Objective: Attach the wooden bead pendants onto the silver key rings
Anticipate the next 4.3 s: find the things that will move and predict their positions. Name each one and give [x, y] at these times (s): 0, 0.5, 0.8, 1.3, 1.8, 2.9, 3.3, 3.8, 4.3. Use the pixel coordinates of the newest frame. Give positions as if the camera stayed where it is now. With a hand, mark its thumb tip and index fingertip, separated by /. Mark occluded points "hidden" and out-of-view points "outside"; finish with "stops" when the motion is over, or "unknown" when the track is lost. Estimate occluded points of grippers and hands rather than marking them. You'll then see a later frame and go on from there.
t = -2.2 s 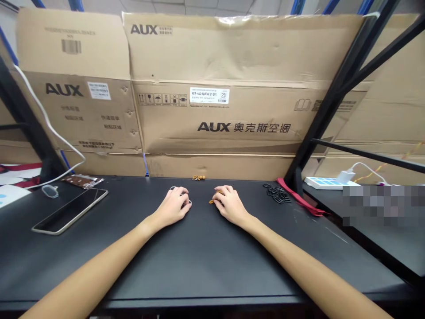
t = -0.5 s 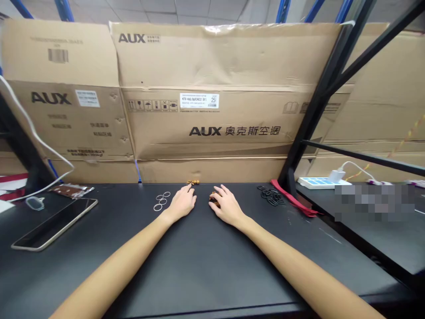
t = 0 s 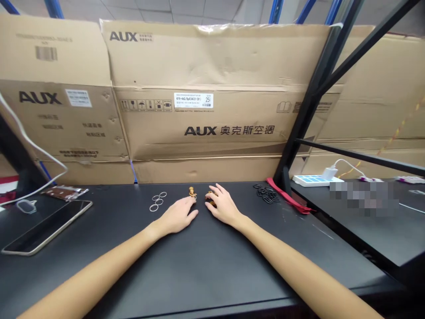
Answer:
wooden bead pendant: [192, 191] [203, 214] [201, 214] [198, 215] stops
silver key ring: [194, 198] [193, 215] [192, 216] stops
left hand: [197, 212]/[198, 202] [187, 221]/[194, 214] [186, 220]/[193, 216] [189, 220]/[190, 223] [190, 222]/[192, 224] [191, 225]/[189, 224] [189, 219]/[190, 223] [190, 219]/[190, 223] [191, 222]/[190, 224]
right hand: [207, 204]/[206, 198] [198, 216]/[196, 214] stops

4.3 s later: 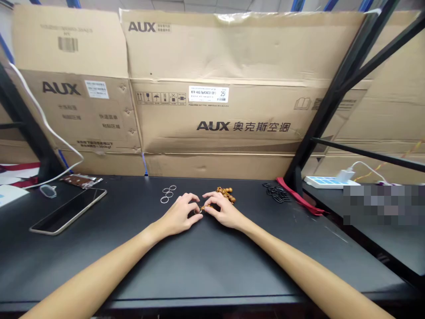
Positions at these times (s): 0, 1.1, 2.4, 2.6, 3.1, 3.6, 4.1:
wooden bead pendant: [205, 209] [209, 204] [214, 199] [215, 198] [216, 197] [215, 196] [213, 194]
silver key ring: [200, 210] hidden hidden hidden [174, 190] hidden hidden
left hand: [201, 215]/[199, 216] [192, 207]/[190, 211] [182, 198]/[180, 191] [181, 197]/[179, 186] [178, 194]/[177, 191] [178, 194]/[181, 189] [190, 203]/[189, 191]
right hand: [206, 208]/[206, 210] [211, 203]/[209, 204] [212, 205]/[213, 193] [213, 204]/[214, 191] [214, 202]/[215, 192] [215, 200]/[215, 191] [210, 204]/[210, 190]

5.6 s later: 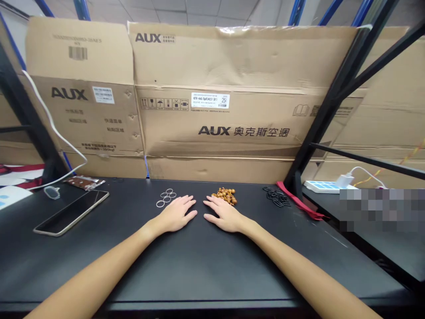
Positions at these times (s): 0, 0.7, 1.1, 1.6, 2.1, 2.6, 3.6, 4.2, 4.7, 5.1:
wooden bead pendant: [216, 196] [216, 196] [216, 196] [216, 196] [217, 195] [211, 204] [205, 213] stops
silver key ring: [173, 195] [173, 195] [173, 195] [173, 195] [183, 201] [194, 207] [194, 210] [195, 210] [198, 212] [198, 212]
left hand: [197, 212]/[196, 202] [197, 213]/[196, 202] [197, 212]/[197, 202] [197, 212]/[196, 202] [198, 215]/[199, 201] [194, 209]/[198, 210] [194, 211]/[196, 215] [194, 210]/[193, 215] [196, 210]/[197, 215] [197, 210]/[198, 215]
right hand: [205, 216]/[204, 202] [206, 220]/[203, 205] [204, 226]/[200, 208] [204, 226]/[199, 208] [222, 201]/[219, 192] [215, 207]/[210, 204] [211, 212]/[206, 213] [207, 214]/[205, 215] stops

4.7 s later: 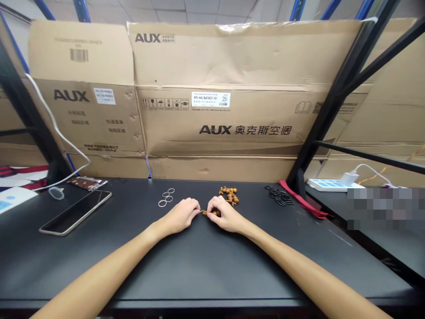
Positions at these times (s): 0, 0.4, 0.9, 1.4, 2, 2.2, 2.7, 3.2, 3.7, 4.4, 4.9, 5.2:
left hand: [198, 210]/[199, 214] [199, 210]/[200, 215] [200, 209]/[201, 215] [200, 208]/[200, 214] [201, 209]/[200, 216] [201, 209]/[201, 216] [199, 208]/[200, 214] [201, 210]/[201, 215] [203, 214]/[201, 217] stops

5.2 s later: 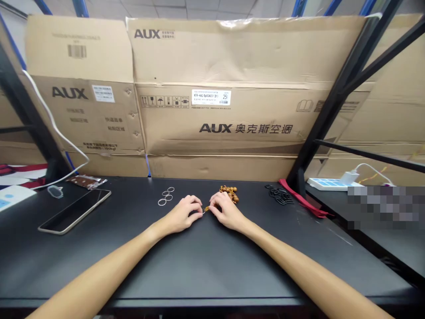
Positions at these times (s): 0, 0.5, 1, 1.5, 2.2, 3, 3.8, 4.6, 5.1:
wooden bead pendant: [208, 209] [209, 209] [207, 206] [209, 180] stops
silver key ring: [202, 211] [203, 212] [202, 210] [200, 180] stops
silver key ring: [169, 198] [169, 198] [169, 198] [169, 198] [169, 198] hidden [199, 209] stops
wooden bead pendant: hidden hidden hidden [234, 199] [234, 199] [227, 200] [210, 209] [209, 213] [208, 213]
left hand: [202, 214]/[202, 217] [203, 215]/[203, 218] [204, 218]/[202, 216] [199, 211]/[198, 202] [199, 211]/[198, 202] [199, 212]/[199, 202] [199, 212]/[200, 216] [201, 206]/[202, 211] [202, 207]/[203, 213]
right hand: [210, 206]/[213, 212] [211, 206]/[213, 211] [209, 212]/[210, 214] [208, 213]/[206, 202] [207, 213]/[206, 201] [232, 202]/[227, 198] [212, 209]/[211, 211] [210, 209]/[209, 213] [209, 209]/[210, 214]

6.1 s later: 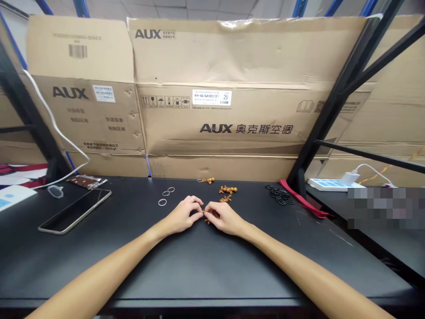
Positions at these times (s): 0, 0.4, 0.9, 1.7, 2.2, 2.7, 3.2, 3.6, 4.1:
silver key ring: [203, 212] [203, 211] [203, 211] [202, 211] [200, 213] [195, 180] stops
wooden bead pendant: [207, 217] [207, 217] [207, 217] [207, 217] [205, 215] [196, 182] stops
silver key ring: [162, 203] [162, 203] [162, 203] [162, 203] [162, 203] [162, 203] [162, 203] [162, 203] [173, 199]
left hand: [203, 214]/[202, 218] [204, 214]/[201, 216] [203, 213]/[201, 217] [203, 212]/[202, 217] [202, 215]/[197, 218] [197, 209]/[197, 201] [197, 209]/[197, 202] [197, 209]/[197, 202] [197, 209]/[192, 200]
right hand: [207, 214]/[207, 216] [207, 213]/[207, 217] [207, 212]/[208, 216] [207, 212]/[208, 215] [209, 209]/[215, 218] [207, 214]/[204, 204] unknown

